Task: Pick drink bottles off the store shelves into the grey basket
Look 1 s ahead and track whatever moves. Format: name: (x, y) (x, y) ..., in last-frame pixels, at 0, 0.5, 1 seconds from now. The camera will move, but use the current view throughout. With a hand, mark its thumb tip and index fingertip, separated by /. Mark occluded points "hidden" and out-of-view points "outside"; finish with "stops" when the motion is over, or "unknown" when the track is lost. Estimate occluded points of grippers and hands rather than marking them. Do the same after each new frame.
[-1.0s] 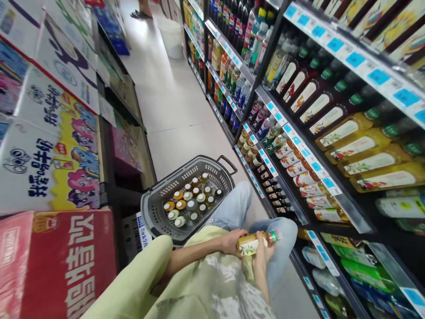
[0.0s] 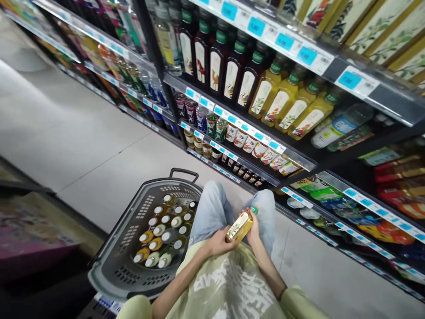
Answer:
yellow tea bottle with green leaf label: (240, 226) (239, 236) (229, 236)
left hand: (237, 243)/(234, 236) (234, 221)/(231, 223) (227, 223)/(221, 225)
right hand: (250, 210)/(249, 210) (236, 218)/(235, 219) (224, 245)/(222, 227)

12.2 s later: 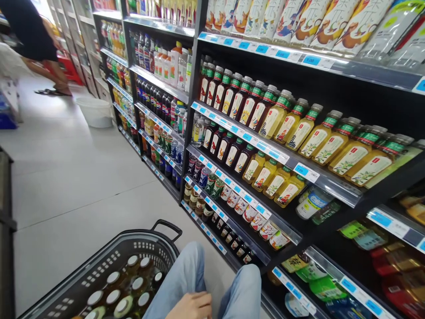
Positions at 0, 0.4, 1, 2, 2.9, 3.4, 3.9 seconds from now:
yellow tea bottle with green leaf label: hidden outside (175, 316) hidden (159, 290) hidden hidden

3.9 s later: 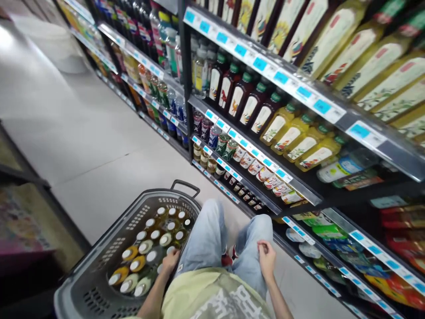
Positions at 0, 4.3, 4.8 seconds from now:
yellow tea bottle with red picture label: (349, 53) (419, 112) (288, 233)
right hand: (260, 244)/(258, 245) outside (307, 252)/(326, 241)

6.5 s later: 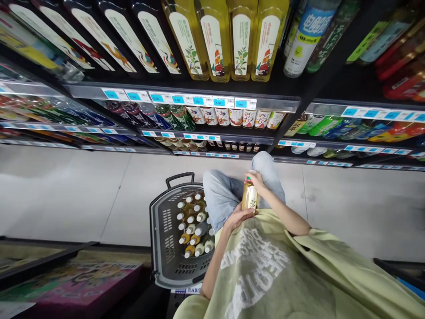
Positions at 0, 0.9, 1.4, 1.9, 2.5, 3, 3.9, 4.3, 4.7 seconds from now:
left hand: (253, 210)/(251, 201) (246, 201)/(251, 199) (254, 209)/(250, 197) (254, 205)/(248, 194) (244, 199)/(245, 192) (246, 204)/(251, 198) (253, 208)/(250, 196) stops

